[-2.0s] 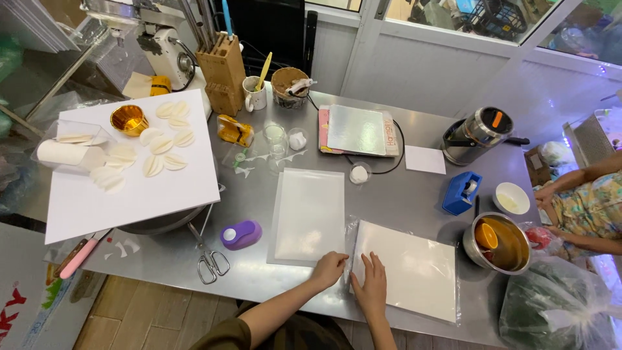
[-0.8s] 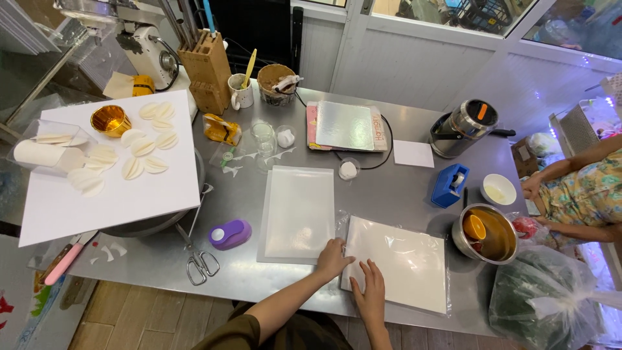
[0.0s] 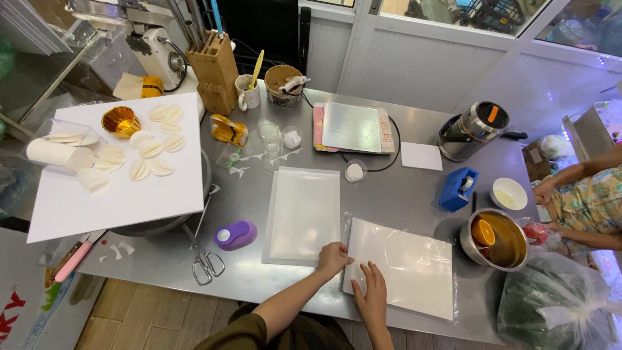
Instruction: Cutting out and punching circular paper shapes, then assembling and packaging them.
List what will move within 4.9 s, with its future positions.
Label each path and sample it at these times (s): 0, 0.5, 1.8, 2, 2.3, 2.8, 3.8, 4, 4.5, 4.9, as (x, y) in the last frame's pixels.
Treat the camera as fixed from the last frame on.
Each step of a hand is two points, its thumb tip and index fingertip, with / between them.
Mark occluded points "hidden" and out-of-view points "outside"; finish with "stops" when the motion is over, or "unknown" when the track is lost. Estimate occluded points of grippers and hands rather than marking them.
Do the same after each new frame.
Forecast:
stack of white paper sheets: (304, 216) (304, 216) (308, 221) (305, 218) (307, 223) (314, 203) (305, 182) (294, 182) (291, 178) (286, 194)
plastic-wrapped pack of paper: (399, 268) (402, 265) (410, 273) (392, 243) stops
left hand: (353, 261)/(346, 253) (345, 256)/(344, 253) (287, 221)/(284, 216) (281, 214)/(270, 192) (287, 210)/(276, 209) (270, 197)/(272, 190) (264, 164)/(267, 163) (261, 174)/(262, 173) (259, 181)/(258, 178) (260, 197)/(268, 174)
right hand: (353, 281)/(363, 264) (340, 282)/(353, 258) (356, 260)/(360, 250) (328, 231)/(339, 222) (324, 227)/(338, 210) (335, 204)/(348, 199) (328, 189)/(329, 188) (315, 195)/(318, 195) (313, 193)/(316, 195) (300, 189)/(329, 171)

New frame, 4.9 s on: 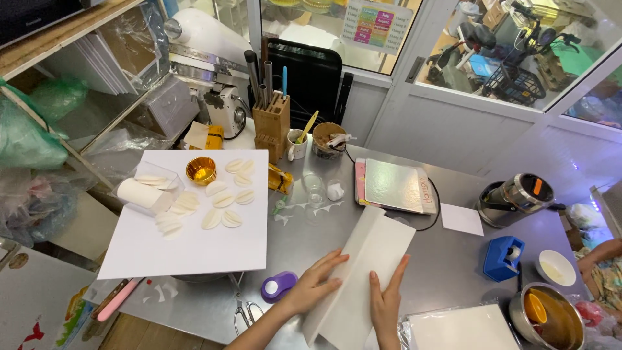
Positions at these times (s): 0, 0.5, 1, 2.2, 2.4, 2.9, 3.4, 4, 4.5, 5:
stack of white paper sheets: (360, 276) (354, 273) (355, 272) (350, 265) (349, 263) (350, 264) (345, 265) (359, 255) (354, 264) (355, 260)
left hand: (340, 282)/(345, 256) (346, 293)/(342, 256) (342, 289)/(338, 252) (310, 260)/(311, 256) (316, 262)/(312, 249) (316, 264)/(311, 261) (323, 268)/(305, 241) (319, 249)/(314, 231) (322, 248)/(322, 242) (320, 252)/(317, 242)
right hand: (375, 273)/(402, 257) (363, 272)/(356, 275) (362, 272)/(359, 271) (365, 271)/(362, 279) (365, 271)/(360, 279) (366, 271)/(360, 277) (367, 273)/(358, 270) (387, 272)/(407, 258) (372, 275)/(373, 271) (367, 276)/(371, 270)

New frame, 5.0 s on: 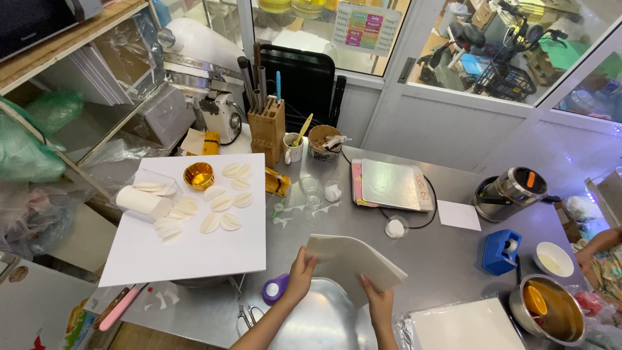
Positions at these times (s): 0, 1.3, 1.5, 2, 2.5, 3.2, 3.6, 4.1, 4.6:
stack of white paper sheets: (350, 262) (352, 291) (345, 307) (336, 314) (343, 306) (356, 264) (353, 272) (350, 263) (352, 271)
purple paper punch: (276, 289) (260, 292) (276, 288) (277, 268) stops
left hand: (314, 256)/(312, 246) (304, 272)/(295, 260) (286, 266)/(272, 257) (302, 247)/(291, 242) (292, 247)/(286, 243) (325, 252)/(320, 244) (325, 248)/(325, 244) (318, 252)/(320, 252) (313, 259)/(315, 259)
right hand: (362, 277)/(366, 271) (373, 295)/(375, 297) (367, 309)/(369, 310) (355, 313)/(355, 315) (361, 313)/(364, 312) (371, 284)/(375, 277) (378, 276)/(377, 273) (372, 277)/(368, 276) (364, 282)/(363, 280)

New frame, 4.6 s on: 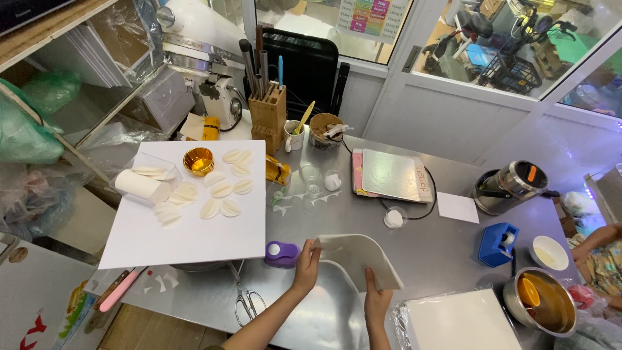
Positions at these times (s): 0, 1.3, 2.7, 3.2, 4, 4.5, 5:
stack of white paper sheets: (356, 259) (345, 281) (349, 273) (361, 287) (349, 285) (344, 292) (331, 280)
metal scissors: (246, 299) (246, 299) (246, 299) (235, 289) (227, 300) stops
left hand: (318, 246)/(320, 246) (312, 260)/(316, 257) (312, 274)/(310, 265) (265, 309)/(255, 283) (327, 263)/(324, 249) (313, 278)/(312, 271) (301, 279)/(294, 264)
right hand: (368, 270)/(367, 268) (361, 282)/(364, 281) (363, 289)/(361, 289) (381, 295)/(382, 296) (369, 295)/(368, 295) (361, 297)/(362, 291) (348, 293)/(349, 287)

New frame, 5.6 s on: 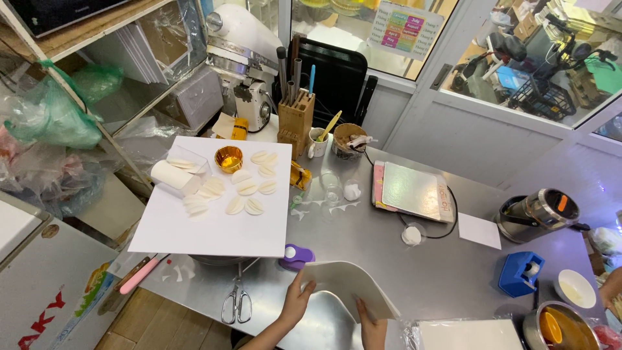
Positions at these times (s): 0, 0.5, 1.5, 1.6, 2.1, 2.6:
stack of white paper sheets: (348, 286) (344, 292) (338, 300) (337, 303) (340, 304) (333, 303)
left hand: (315, 281)/(309, 264) (314, 286)/(313, 271) (309, 233)/(302, 230) stops

